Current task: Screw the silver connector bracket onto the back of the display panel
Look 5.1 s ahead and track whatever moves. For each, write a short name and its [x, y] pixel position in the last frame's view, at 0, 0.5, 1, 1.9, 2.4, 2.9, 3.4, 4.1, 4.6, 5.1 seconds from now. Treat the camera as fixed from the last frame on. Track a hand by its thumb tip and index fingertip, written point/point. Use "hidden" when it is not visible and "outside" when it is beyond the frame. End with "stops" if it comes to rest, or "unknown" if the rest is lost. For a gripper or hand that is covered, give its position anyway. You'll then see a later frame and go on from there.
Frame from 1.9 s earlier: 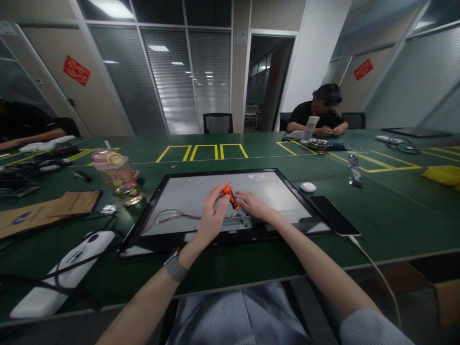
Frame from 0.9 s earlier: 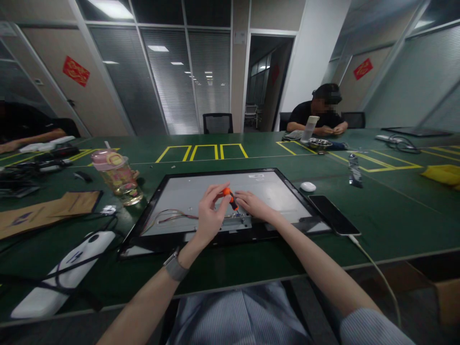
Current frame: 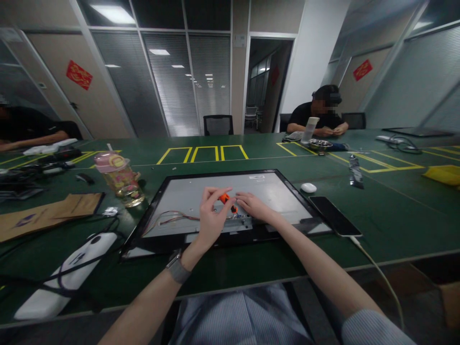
orange and black screwdriver: [231, 206] [232, 204] [233, 201] [216, 197] [220, 198] [223, 198] [211, 204] stops
left hand: [230, 199]/[231, 188] [230, 198]/[232, 184] [231, 198]/[228, 180] [222, 191]/[217, 179] [226, 196]/[226, 182] [223, 191]/[231, 185] [206, 192]/[214, 187] [208, 187]/[213, 184] [205, 186]/[213, 183] [215, 188]/[216, 183]

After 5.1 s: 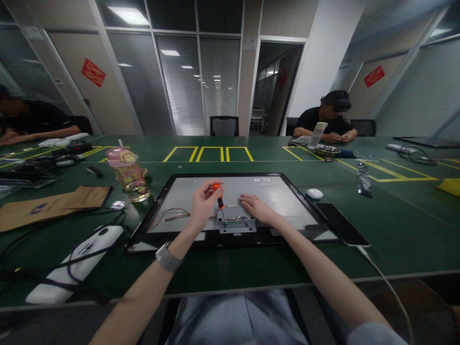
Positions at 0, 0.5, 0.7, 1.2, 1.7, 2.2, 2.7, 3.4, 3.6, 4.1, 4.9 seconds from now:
left hand: [222, 188]/[223, 183] [218, 187]/[222, 182] [214, 185]/[219, 179] [216, 186]/[220, 180] [221, 188]/[223, 182] [218, 187]/[223, 183] [216, 187]/[222, 182] stops

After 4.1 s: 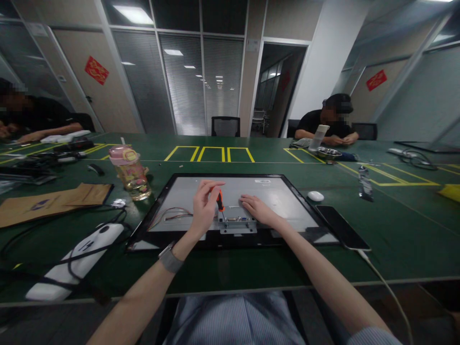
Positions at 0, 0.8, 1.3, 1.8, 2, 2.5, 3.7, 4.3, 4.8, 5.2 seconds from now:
orange and black screwdriver: [220, 203] [221, 203] [220, 203] [221, 203] [227, 201] [229, 201] [226, 200] stops
left hand: [218, 187]/[224, 186] [216, 188]/[226, 186] [219, 188]/[221, 186] [221, 187]/[224, 188] [236, 190]/[235, 191] [231, 195]/[240, 193] [232, 191]/[235, 193] [230, 194]/[223, 196] [228, 191]/[225, 193] [233, 193]/[226, 194]

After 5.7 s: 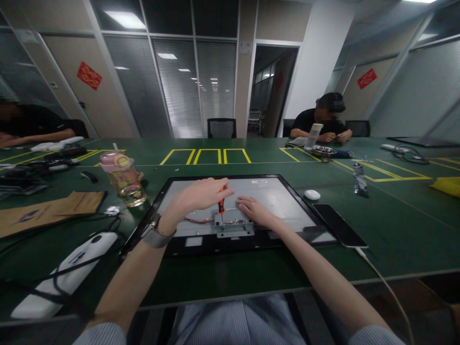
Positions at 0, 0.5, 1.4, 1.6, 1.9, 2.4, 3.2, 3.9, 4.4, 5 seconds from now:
left hand: [233, 191]/[224, 195] [230, 194]/[223, 192] [227, 189]/[220, 194] [224, 189]/[219, 193] [224, 186]/[219, 184] [225, 187]/[220, 183] [232, 188]/[226, 188] [231, 194]/[227, 194] [235, 196]/[237, 196] [220, 188]/[228, 181]

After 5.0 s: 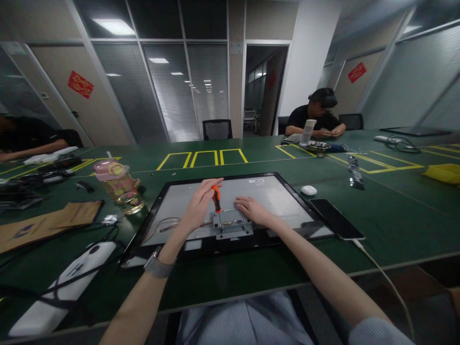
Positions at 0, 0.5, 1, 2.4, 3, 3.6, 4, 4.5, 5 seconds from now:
left hand: [216, 190]/[223, 182] [217, 192]/[222, 186] [217, 196]/[220, 188] [217, 197]/[220, 187] [215, 195]/[219, 184] [218, 197]/[224, 182] [219, 197]/[223, 182] [217, 198]/[223, 184] [221, 200]/[226, 184]

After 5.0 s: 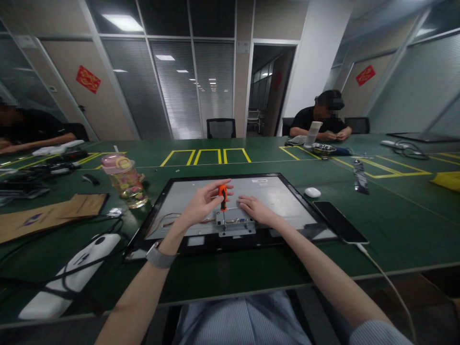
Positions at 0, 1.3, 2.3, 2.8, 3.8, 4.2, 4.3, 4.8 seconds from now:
orange and black screwdriver: [224, 203] [223, 204] [223, 204] [222, 203] [229, 200] [231, 201] [236, 204] [245, 202]
left hand: [226, 198]/[232, 182] [227, 200]/[231, 189] [227, 201]/[231, 186] [226, 199]/[229, 184] [230, 194]/[225, 185] [232, 196]/[228, 187] [236, 200]/[235, 189] [255, 194]/[256, 187]

